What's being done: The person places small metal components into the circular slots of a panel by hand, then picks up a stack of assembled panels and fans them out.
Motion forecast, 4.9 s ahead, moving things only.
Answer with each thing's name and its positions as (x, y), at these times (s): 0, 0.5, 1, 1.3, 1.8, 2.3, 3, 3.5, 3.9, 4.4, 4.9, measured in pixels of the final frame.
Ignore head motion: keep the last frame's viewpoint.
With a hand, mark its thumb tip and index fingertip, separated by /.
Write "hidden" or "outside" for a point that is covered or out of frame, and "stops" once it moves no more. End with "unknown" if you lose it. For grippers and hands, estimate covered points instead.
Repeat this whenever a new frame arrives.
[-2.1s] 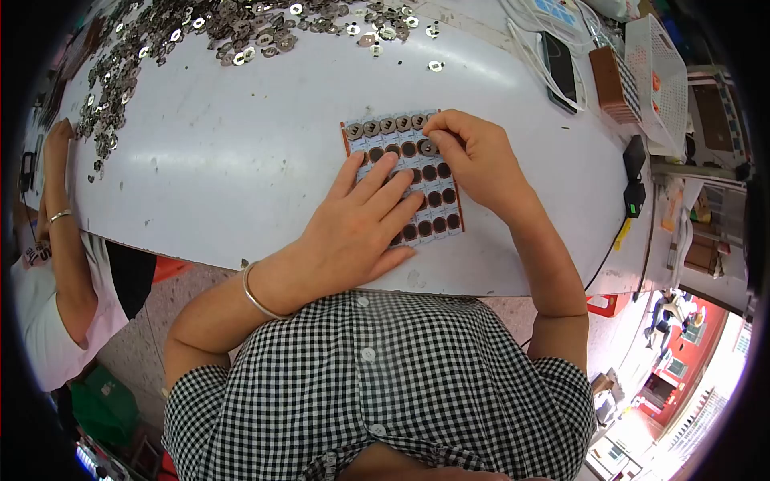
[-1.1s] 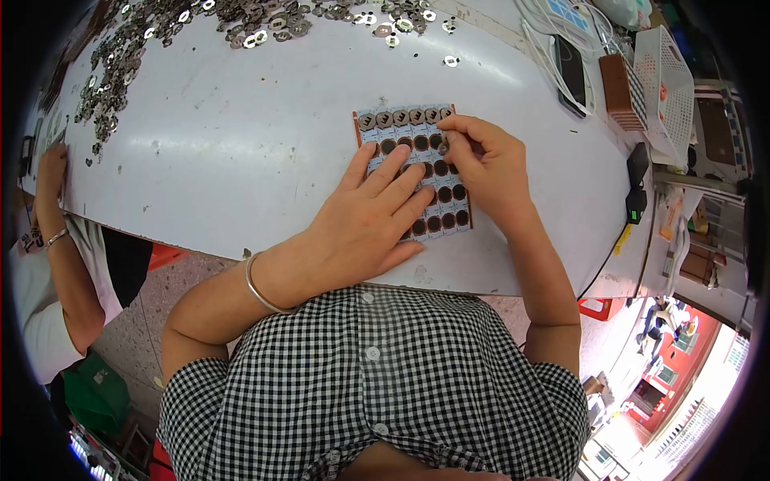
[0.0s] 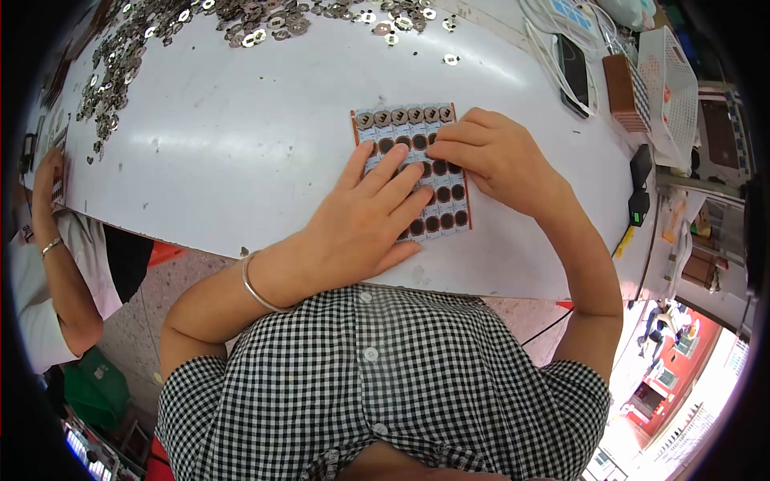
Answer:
small round metal plate: (432, 152) (437, 145) stops
small round metal plate: (451, 59) (451, 59) (451, 59) (451, 59) (451, 59) (451, 59) (449, 60) (449, 77) (418, 141) stops
right hand: (458, 161)/(440, 149) (443, 146)/(439, 138) (451, 130)/(455, 133) (446, 131)/(452, 130) (439, 137)/(445, 128) (432, 148)/(441, 135) (462, 66)/(456, 52) (450, 79)/(443, 73) (429, 138)/(423, 136) (422, 135)/(421, 128) (420, 147)/(424, 134)

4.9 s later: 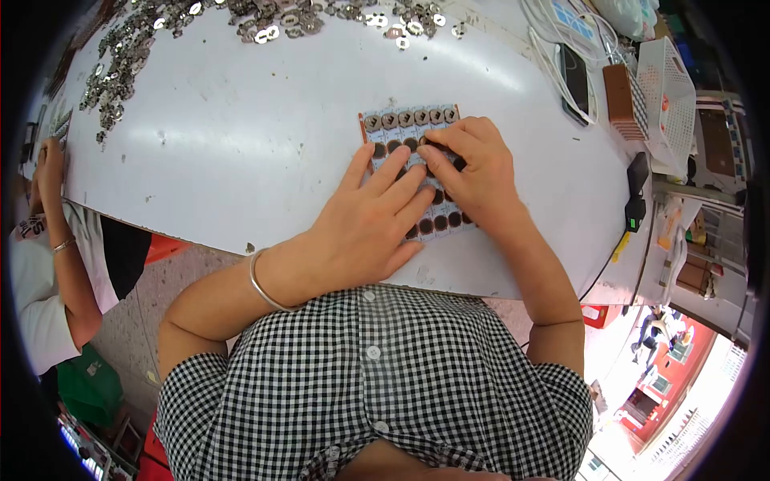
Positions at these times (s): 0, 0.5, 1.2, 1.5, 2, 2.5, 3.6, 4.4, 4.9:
small round metal plate: (403, 43) (403, 41) (416, 143) (410, 145) (413, 143) stops
small round metal plate: hidden hidden hidden hidden hidden (459, 29) (481, 71) (480, 77) (487, 81)
left hand: (412, 245)/(427, 195) (412, 246)/(428, 195) (412, 250)/(425, 205) (414, 248)/(427, 206) (412, 250)/(427, 206) (415, 250)/(429, 210) (418, 248)/(431, 205) (413, 249)/(428, 208) (411, 252)/(426, 211)
right hand: (429, 149)/(433, 137) (401, 47)/(402, 43) (422, 133)/(417, 126) (412, 145)/(413, 132) (415, 151)/(422, 138) (464, 32)/(463, 19) (488, 78)/(486, 69) (488, 83)/(482, 74) (492, 89)/(490, 78)

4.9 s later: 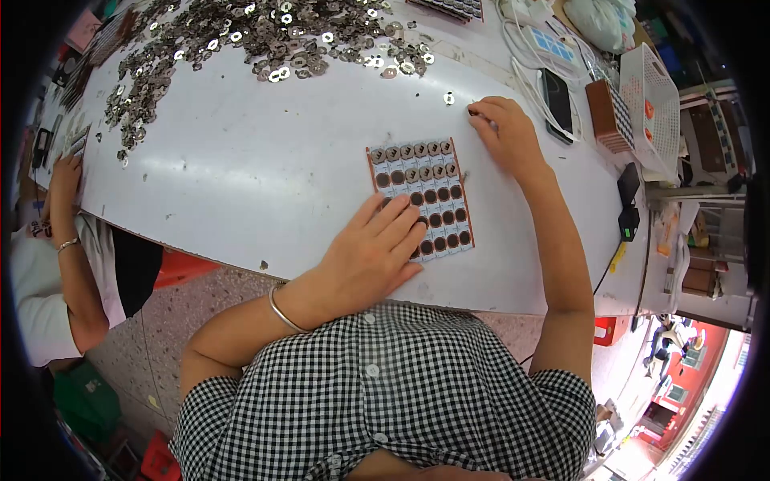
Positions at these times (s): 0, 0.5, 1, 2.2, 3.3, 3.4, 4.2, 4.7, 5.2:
small round metal plate: (473, 112) (429, 155) (401, 177) (404, 196) stops
small round metal plate: (449, 99) (449, 99) (449, 99) (450, 96) (385, 180) (385, 180) (390, 198) stops
left hand: (411, 269)/(422, 230) (410, 268)/(419, 230) (410, 269)/(419, 231) (410, 269)/(418, 232) (410, 271)/(419, 231) (411, 271)/(419, 231) (409, 281)/(417, 251) (412, 284)/(422, 256) (411, 289)/(425, 261)
right hand: (478, 119)/(475, 109) (432, 160)/(423, 151) (407, 175)/(400, 169) (451, 100)/(449, 91) (385, 179)/(387, 171) (386, 180)/(389, 170) (379, 64)/(407, 23) (419, 61)/(423, 65) (502, 124)/(500, 122)

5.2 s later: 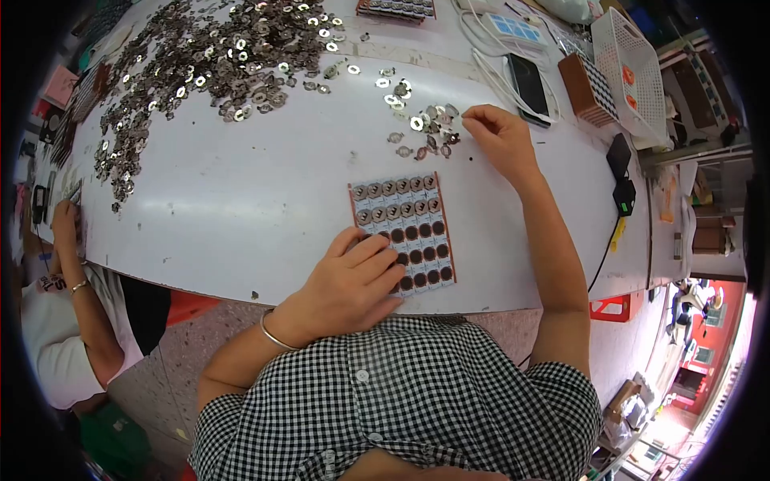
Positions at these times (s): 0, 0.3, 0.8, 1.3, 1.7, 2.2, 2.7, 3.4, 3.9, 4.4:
small round metal plate: (451, 138) (447, 148) (449, 151) (452, 183) (439, 227) stops
small round metal plate: (421, 153) (421, 153) (421, 153) (421, 153) (421, 153) (421, 153) (421, 153) (430, 173) (424, 232) (423, 228)
right hand: (466, 121)/(465, 119) (450, 157)/(449, 145) (454, 157)/(450, 150) (459, 182)/(453, 179) (447, 221)/(443, 218) (440, 228)/(443, 214) (438, 232)/(441, 220) (433, 178)/(432, 172) (426, 229)/(427, 225) (424, 236)/(425, 220)

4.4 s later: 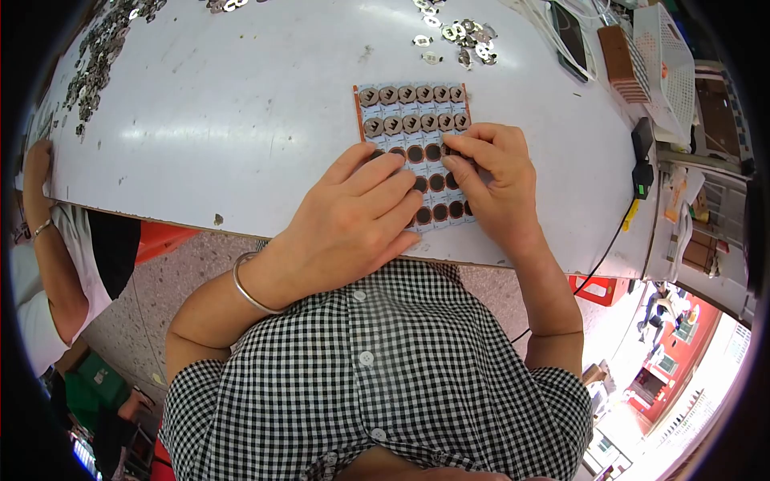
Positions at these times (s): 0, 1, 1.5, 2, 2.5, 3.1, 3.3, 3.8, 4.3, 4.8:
small round metal plate: (431, 58) (425, 55) (433, 155) stops
small round metal plate: (422, 41) (422, 41) (422, 41) (422, 41) (422, 41) (407, 42) (414, 49) (417, 152) stops
right hand: (448, 162)/(452, 142) (453, 64)/(430, 51) (439, 154)/(438, 153) (436, 163)/(440, 145) (434, 166)/(435, 145) (444, 50)/(414, 38) (433, 56)/(413, 45) (425, 148)/(423, 145) (418, 153)/(418, 147) (417, 164)/(424, 151)

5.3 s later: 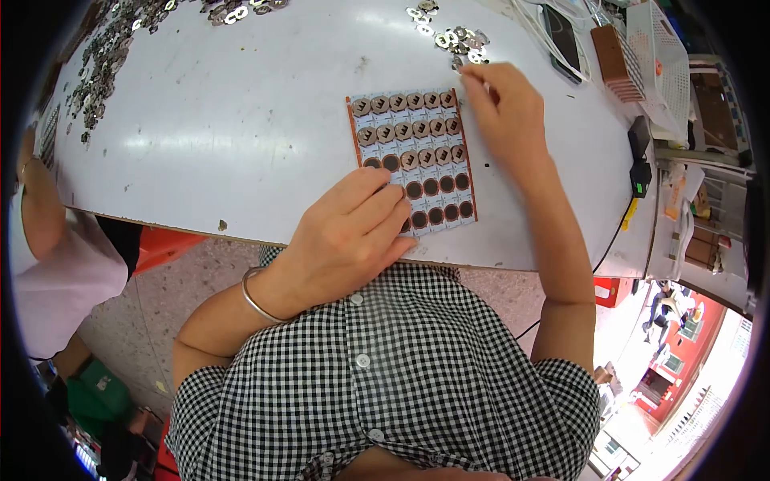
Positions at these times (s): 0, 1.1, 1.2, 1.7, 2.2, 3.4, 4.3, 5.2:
small round metal plate: hidden (497, 99) (496, 98) (430, 145) (390, 164) (389, 162) (389, 162) hidden
small round metal plate: (457, 63) (457, 63) (457, 63) (457, 63) (457, 63) (446, 67) (396, 167) (374, 163)
left hand: (404, 245)/(407, 206) (403, 245)/(405, 207) (401, 244)/(404, 206) (392, 243)/(401, 212) (389, 243)/(397, 220) (389, 243)/(394, 223) stops
right hand: (459, 83)/(464, 75) (511, 99)/(504, 106) (509, 97)/(501, 98) (438, 141)/(433, 137) (399, 164)/(403, 161) (461, 78)/(451, 64) (405, 162)/(396, 153) (380, 170)/(386, 159)

